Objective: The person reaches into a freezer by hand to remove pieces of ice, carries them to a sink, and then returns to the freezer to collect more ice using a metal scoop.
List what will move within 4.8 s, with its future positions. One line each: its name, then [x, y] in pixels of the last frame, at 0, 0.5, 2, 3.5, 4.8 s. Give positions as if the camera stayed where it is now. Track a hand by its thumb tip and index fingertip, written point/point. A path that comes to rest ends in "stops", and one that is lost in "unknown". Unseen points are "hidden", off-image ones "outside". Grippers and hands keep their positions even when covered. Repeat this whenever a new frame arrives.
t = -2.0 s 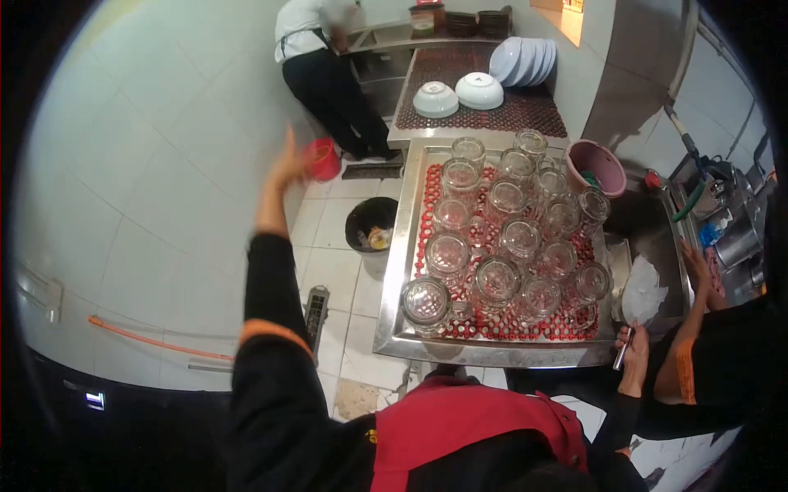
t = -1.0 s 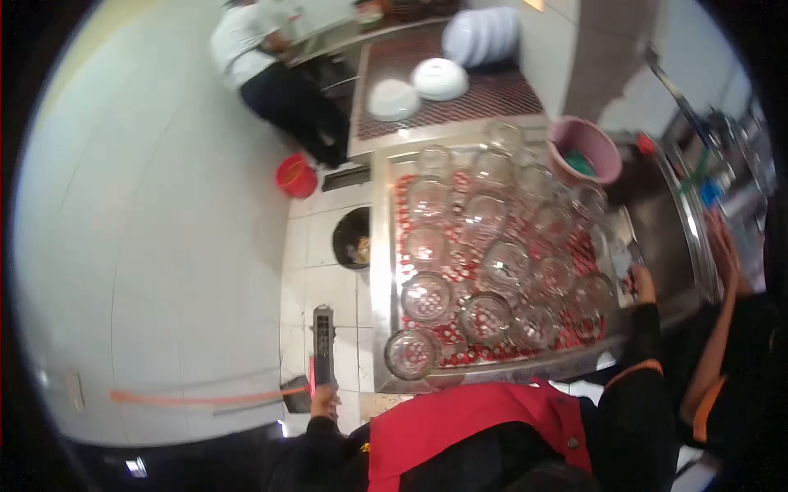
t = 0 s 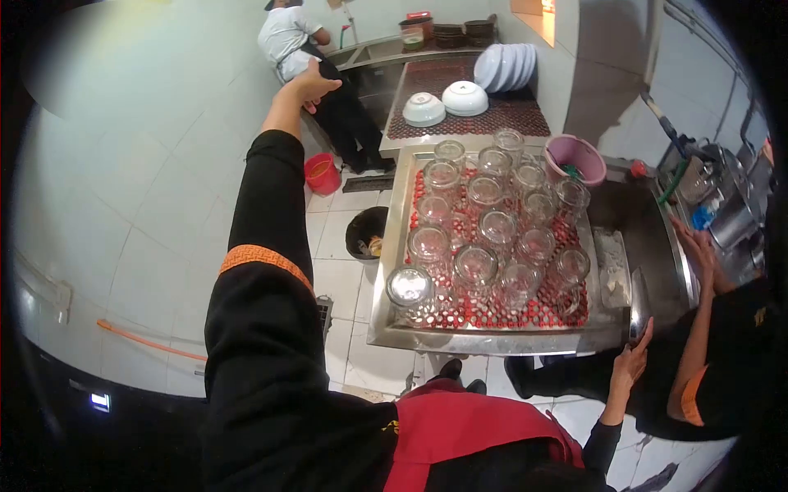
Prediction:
metal ice scoop: [638, 306] [595, 419] hidden hidden hidden
left hand: [343, 82]/[312, 58] [545, 261]/[551, 252] [681, 472]/[682, 469] unknown
right hand: [632, 348]/[653, 319] [574, 453]/[607, 442] unknown

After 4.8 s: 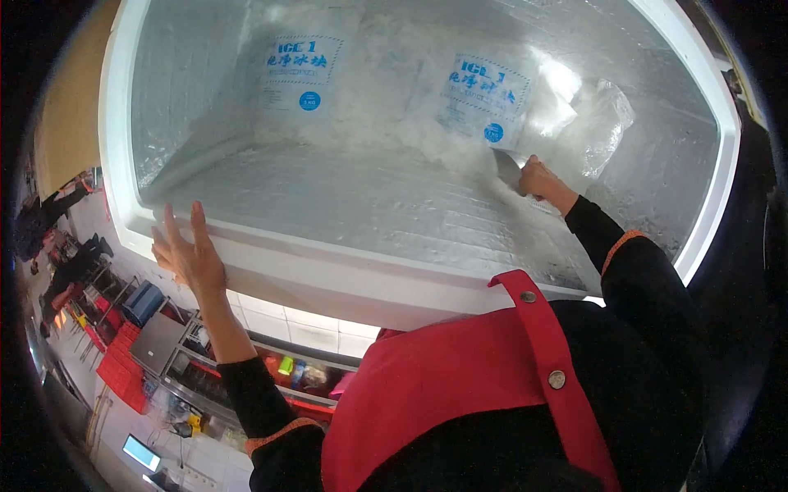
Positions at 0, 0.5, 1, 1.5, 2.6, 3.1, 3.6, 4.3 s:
metal ice scoop: [508, 169] [437, 133] [425, 123] [429, 121] [390, 93] [382, 54] [383, 68] [382, 124]
left hand: [198, 206]/[167, 205] [198, 206]/[167, 205] [199, 204]/[169, 203] [197, 211]/[173, 204] [195, 206]/[174, 199] [199, 202]/[178, 196] stops
right hand: [525, 184]/[531, 181] [461, 154]/[466, 153] [445, 122]/[448, 113] [448, 127]/[453, 112] [419, 94]/[418, 83] [404, 69]/[410, 48] [407, 79]/[404, 61] [403, 130]/[401, 115]

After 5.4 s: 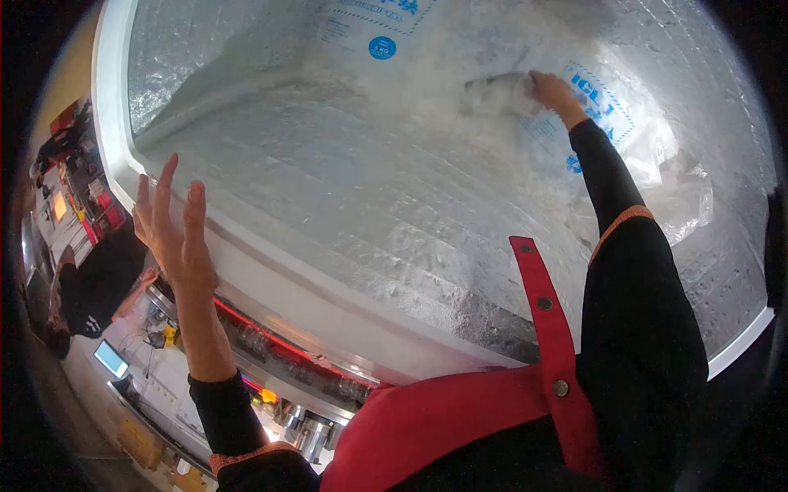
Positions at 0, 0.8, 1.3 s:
metal ice scoop: [500, 95] [439, 112] [507, 98]
scoopful of ice pieces: [495, 97] [433, 112] [499, 96]
left hand: [197, 185]/[174, 160] [195, 187]/[169, 163] [195, 197]/[161, 177]
right hand: [533, 89]/[533, 83] [475, 127]/[479, 130] [559, 138]/[560, 144]

